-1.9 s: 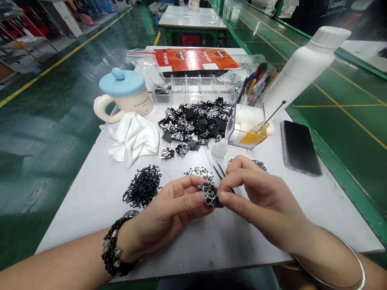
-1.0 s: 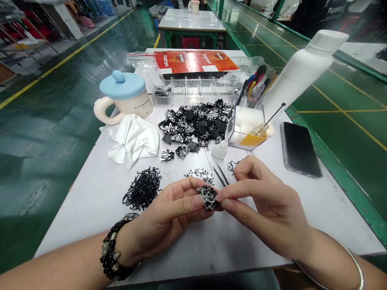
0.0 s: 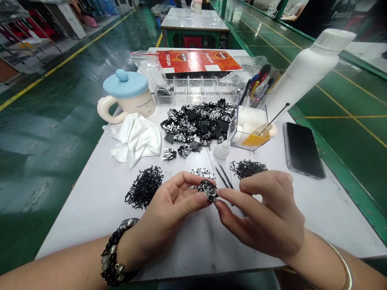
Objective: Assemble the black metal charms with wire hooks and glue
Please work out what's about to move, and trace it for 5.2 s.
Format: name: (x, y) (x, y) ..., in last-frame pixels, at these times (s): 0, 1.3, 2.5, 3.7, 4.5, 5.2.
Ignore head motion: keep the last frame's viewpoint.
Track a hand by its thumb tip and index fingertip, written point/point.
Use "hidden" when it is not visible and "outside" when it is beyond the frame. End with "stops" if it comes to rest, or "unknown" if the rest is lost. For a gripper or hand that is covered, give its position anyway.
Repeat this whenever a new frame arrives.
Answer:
black and silver metal charm: (208, 191) (210, 195) (220, 205) (217, 208) (211, 204) (209, 206)
left hand: (210, 193)/(207, 183) (209, 197)/(212, 186) (209, 209)/(210, 190) (198, 215)/(222, 211) (210, 212)/(217, 201) (209, 211)/(212, 204)
right hand: (223, 200)/(224, 196) (224, 201)/(223, 199) (223, 217)/(219, 196) (216, 220)/(214, 200) (218, 204)/(219, 205) (216, 205)/(219, 200)

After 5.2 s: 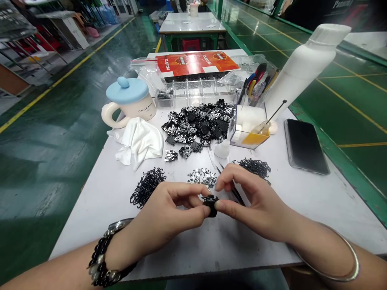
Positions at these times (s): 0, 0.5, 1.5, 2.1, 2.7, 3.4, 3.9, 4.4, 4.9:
black and silver metal charm: (210, 205) (212, 212) (217, 220) (214, 210) (207, 200) (210, 202) (211, 203) (213, 208) (214, 207)
black tweezers: (235, 193) (235, 193) (235, 193) (235, 193) (236, 203) (278, 195) (279, 200) (281, 210) (279, 199)
left hand: (210, 209)/(212, 203) (204, 219)/(214, 220) (210, 228)/(216, 230) (207, 217)/(216, 210) (199, 205)/(210, 199) (200, 209)/(210, 199) (201, 209)/(210, 198) (204, 212)/(215, 205) (204, 213)/(215, 204)
right hand: (217, 203)/(219, 198) (223, 211)/(213, 210) (227, 223)/(222, 220) (241, 187)/(236, 187) (249, 188)/(232, 197) (244, 203)/(254, 196) (244, 208)/(252, 206) (246, 216)/(256, 224) (246, 207)/(248, 204)

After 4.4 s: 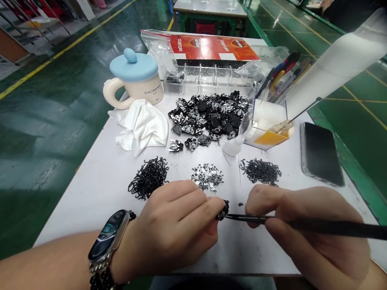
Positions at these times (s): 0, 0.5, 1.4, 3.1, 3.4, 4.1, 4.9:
black and silver metal charm: (223, 210) (223, 208) (223, 206) (219, 203) stops
black tweezers: (311, 226) (308, 212) (270, 206) (239, 198) stops
small white glue bottle: (234, 144) (234, 144) (234, 144) (296, 158) (298, 197) (292, 198) (291, 209)
left hand: (212, 213)/(226, 207) (211, 213)/(225, 206) (221, 208)/(224, 201) (217, 205)/(218, 199) (219, 207)/(220, 200) (218, 207)/(219, 201) (221, 204)/(220, 199)
right hand: (263, 225)/(279, 239) (262, 215)/(271, 213) (234, 220)/(247, 225) (313, 150)/(290, 161) (286, 198)/(300, 197) (280, 200)/(286, 193) (279, 220)/(280, 201)

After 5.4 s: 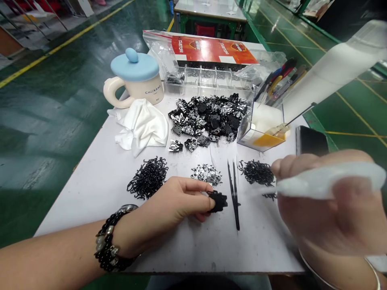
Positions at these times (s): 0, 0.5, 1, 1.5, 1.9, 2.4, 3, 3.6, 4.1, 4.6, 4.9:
small white glue bottle: (327, 180) (229, 150) (227, 148) stops
thin metal applicator stick: (296, 119) (296, 119) (297, 118) (279, 144) (258, 174) (267, 185) (280, 178) (306, 119) (266, 189) (264, 186) (265, 185)
left hand: (217, 204)/(217, 198) (219, 205)/(218, 199) (220, 205)/(219, 200) (217, 203)/(219, 201) (219, 203)/(220, 199) (220, 204)/(221, 200) (217, 205)/(218, 202) (219, 204)/(218, 201) (217, 204)/(220, 205) stops
right hand: (334, 178)/(321, 177) (227, 155)/(241, 140) (305, 116)/(317, 98) unknown

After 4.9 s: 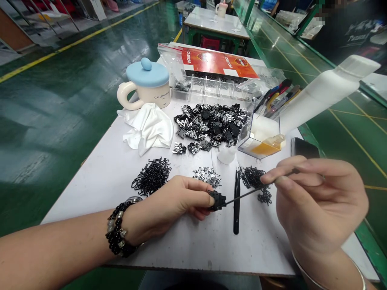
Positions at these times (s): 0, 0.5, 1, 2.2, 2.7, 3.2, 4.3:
black and silver metal charm: (217, 201) (217, 201) (217, 201) (217, 201) (217, 201) (216, 201) (221, 209)
thin metal applicator stick: (261, 187) (254, 178) (253, 177) (255, 186) (271, 175) hidden (292, 134)
left hand: (218, 203)/(220, 204) (219, 203)/(219, 205) (219, 204)/(219, 204) (219, 203)/(219, 203) (219, 203)/(218, 202) (218, 204)/(218, 203) (215, 214)/(222, 209)
right hand: (275, 179)/(305, 168) (272, 175)/(298, 163) (271, 172)/(294, 160) (265, 180)/(288, 169) (298, 164)/(324, 155) unknown

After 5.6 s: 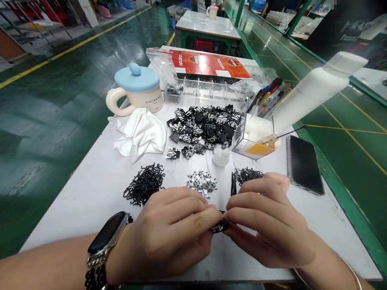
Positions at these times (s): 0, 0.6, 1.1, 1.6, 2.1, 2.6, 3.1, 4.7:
black and silver metal charm: (220, 224) (217, 217) (222, 226) (222, 222) (220, 219) (193, 178) (166, 176) (182, 162)
left hand: (205, 220)/(224, 216) (205, 217)/(226, 201) (206, 225)/(219, 209) (199, 224)/(215, 222) (207, 224)/(221, 215) (193, 180)/(200, 164) (171, 183)/(170, 175) (193, 171)/(195, 156)
right hand: (228, 221)/(227, 218) (226, 218)/(224, 211) (232, 216)/(226, 217) (229, 215)/(223, 213) (232, 213)/(227, 212) (226, 206)/(222, 201) (231, 202)/(227, 197) (234, 169)/(241, 152)

